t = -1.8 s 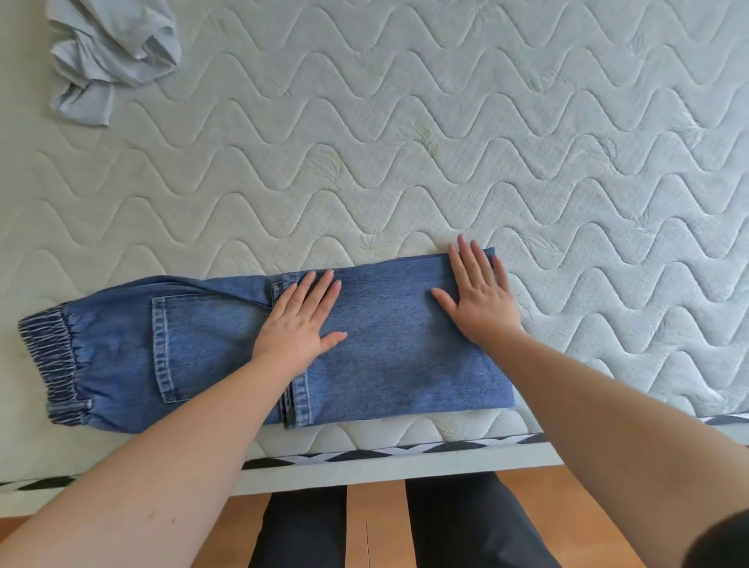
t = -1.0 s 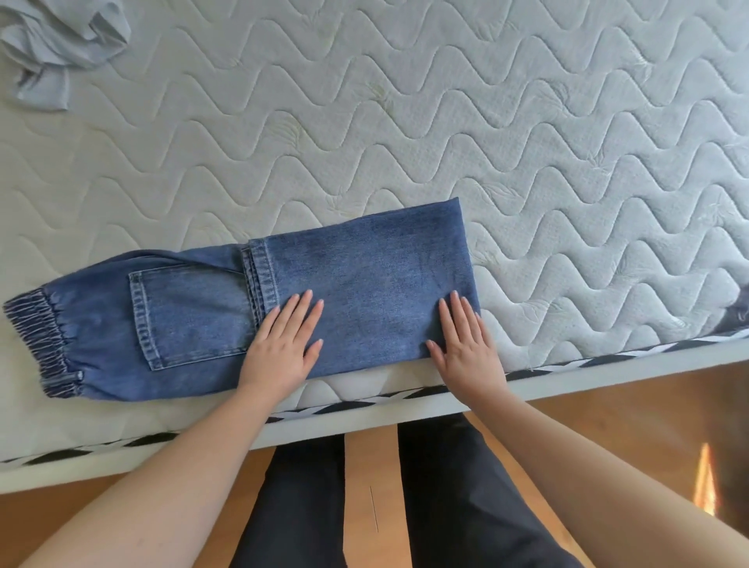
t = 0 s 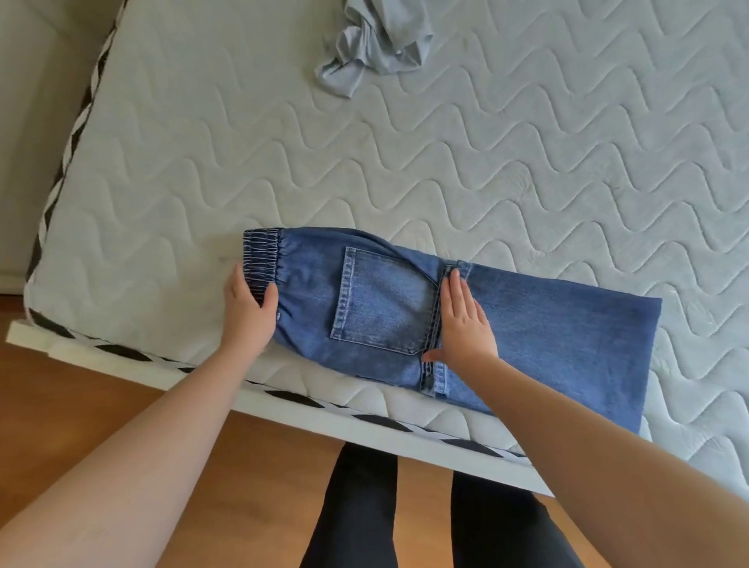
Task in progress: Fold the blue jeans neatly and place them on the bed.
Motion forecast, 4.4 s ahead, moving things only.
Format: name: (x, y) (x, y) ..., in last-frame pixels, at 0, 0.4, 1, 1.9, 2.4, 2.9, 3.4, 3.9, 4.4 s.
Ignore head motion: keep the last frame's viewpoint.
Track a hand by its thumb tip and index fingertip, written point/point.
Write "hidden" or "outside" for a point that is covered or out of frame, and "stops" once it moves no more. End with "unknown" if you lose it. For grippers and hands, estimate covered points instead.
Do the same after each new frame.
blue jeans: (439, 326) (434, 323) (557, 348) (553, 352) (561, 352) (549, 353) (552, 350) (532, 346) (537, 350)
left hand: (274, 284)/(242, 262) (278, 279)/(275, 271) (430, 327)/(456, 227) (557, 298)/(555, 271) (554, 290)/(530, 289) (551, 295)/(532, 297) (555, 306)/(564, 288) (518, 345)/(523, 307) (455, 281)/(430, 293)
right hand: (418, 355)/(452, 276) (416, 356)/(451, 275) (418, 357)/(446, 274) (594, 337)/(608, 336) (632, 343)/(622, 340) (622, 346)/(621, 347) (613, 339)/(641, 303) (560, 331)/(580, 301) (638, 343)/(627, 360)

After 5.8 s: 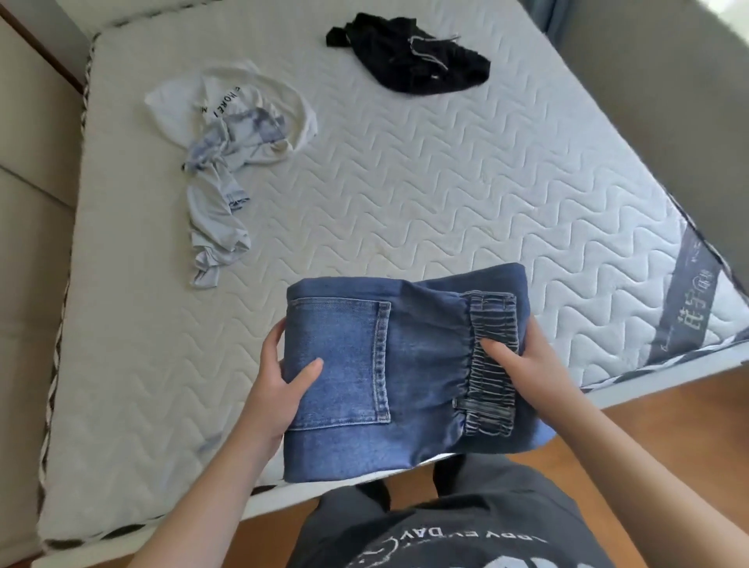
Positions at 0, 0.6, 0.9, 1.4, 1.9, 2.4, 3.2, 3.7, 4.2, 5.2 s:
blue jeans: (410, 370) (485, 377) (463, 509) outside outside outside outside outside outside outside
left hand: (323, 360)/(291, 319) (355, 352)/(306, 292) (307, 452)/(265, 360) outside/(551, 457) outside outside outside outside outside outside
right hand: (481, 342)/(492, 323) (593, 314)/(619, 287) (623, 447)/(711, 417) outside unknown

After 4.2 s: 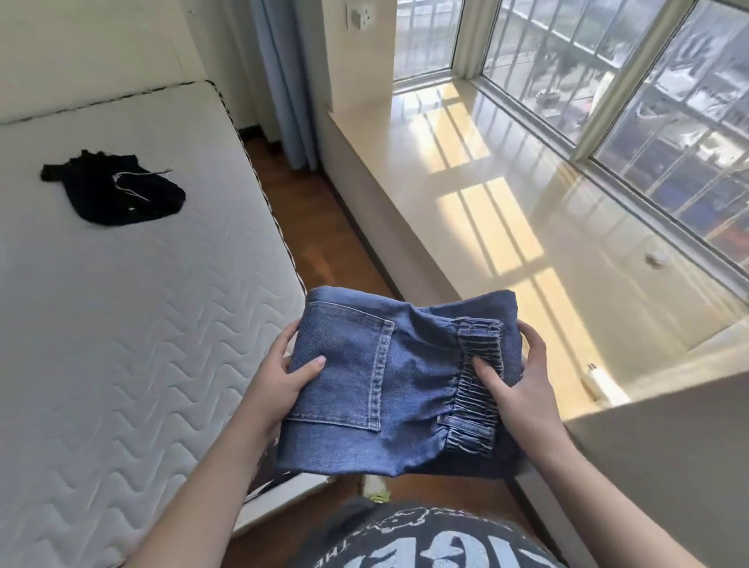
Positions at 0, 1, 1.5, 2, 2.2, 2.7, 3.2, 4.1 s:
blue jeans: (405, 383) (375, 231) (312, 237) (243, 218) (234, 218) (228, 247) (229, 267) (226, 270)
left hand: (324, 362)/(309, 321) (320, 239)/(292, 216) (262, 245)/(230, 232) (188, 220)/(159, 205) (179, 221)/(152, 208) (175, 241)/(165, 240) (176, 267)/(158, 269) (202, 267)/(184, 266)
right hand: (472, 360)/(510, 323) (416, 199)/(422, 169) (341, 201)/(344, 175) (271, 186)/(276, 169) (260, 187)/(264, 177) (253, 226)/(256, 227) (266, 240)/(279, 232) (223, 262)/(216, 247)

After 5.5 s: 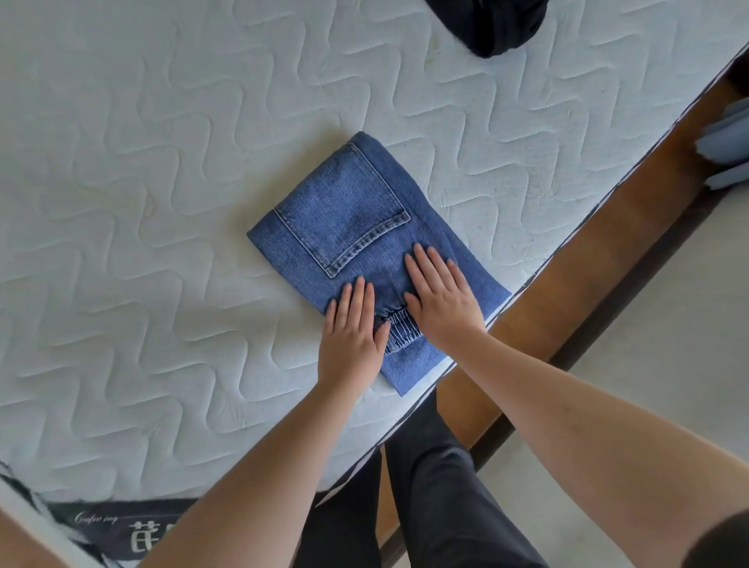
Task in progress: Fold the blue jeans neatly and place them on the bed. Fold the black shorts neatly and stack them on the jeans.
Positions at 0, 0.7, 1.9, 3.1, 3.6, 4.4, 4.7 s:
left hand: (382, 320)/(366, 286) (339, 369)/(338, 330) unknown
right hand: (408, 291)/(414, 252) (427, 362)/(437, 311) unknown

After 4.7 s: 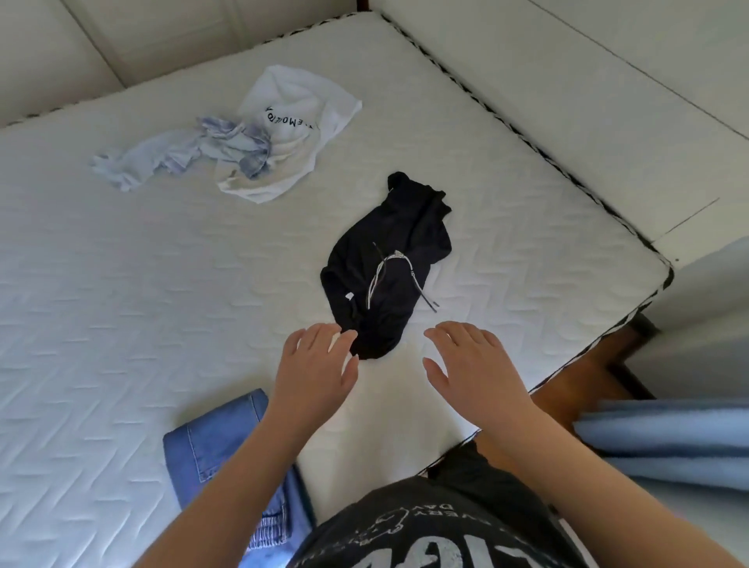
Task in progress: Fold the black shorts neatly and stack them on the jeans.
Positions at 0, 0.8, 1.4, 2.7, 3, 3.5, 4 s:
black drawstring shorts: (386, 265) (386, 265) (386, 265) (390, 286) (401, 267) (397, 254) (409, 247)
left hand: (349, 354)/(346, 337) (356, 328)/(349, 315) (371, 340)/(357, 334) (332, 329)/(333, 314) (327, 285)/(331, 271) (262, 209)/(254, 203) (253, 173)/(253, 167)
right hand: (427, 358)/(429, 332) (376, 275)/(368, 261) (341, 289)/(330, 273) (439, 220)/(443, 219) (489, 179)/(490, 178) (559, 125)/(551, 127) (585, 125)/(606, 118)

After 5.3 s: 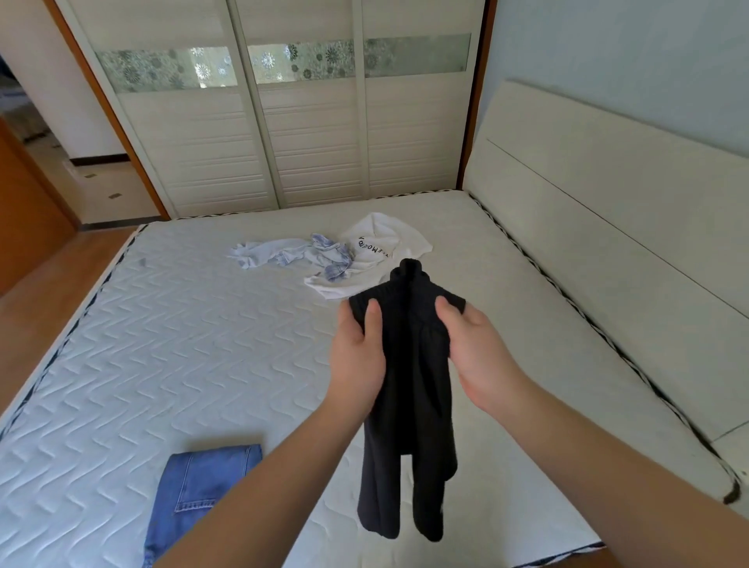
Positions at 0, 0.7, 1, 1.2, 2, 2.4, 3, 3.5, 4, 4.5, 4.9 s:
black drawstring shorts: (406, 392) (390, 369) (395, 387) (397, 405) (377, 406) (380, 387) (437, 355) (427, 364) (490, 371) (541, 416) (497, 461)
left hand: (372, 300)/(377, 307) (366, 299)/(367, 285) (359, 312)/(369, 291) (353, 320)/(363, 307) (371, 359)/(364, 339) (385, 330)/(370, 323) (444, 296)/(434, 289) (410, 328)/(395, 315) (434, 387)/(417, 382) (459, 457)/(447, 438) (428, 513)/(412, 499)
right hand: (435, 299)/(417, 297) (444, 313)/(404, 312) (426, 330)/(423, 313) (419, 330)/(418, 311) (383, 351)/(386, 335) (451, 394)/(443, 400) (509, 392)/(494, 414) (514, 353)/(494, 361) (573, 319)/(576, 302) (617, 370)/(612, 360) (561, 411)/(549, 405)

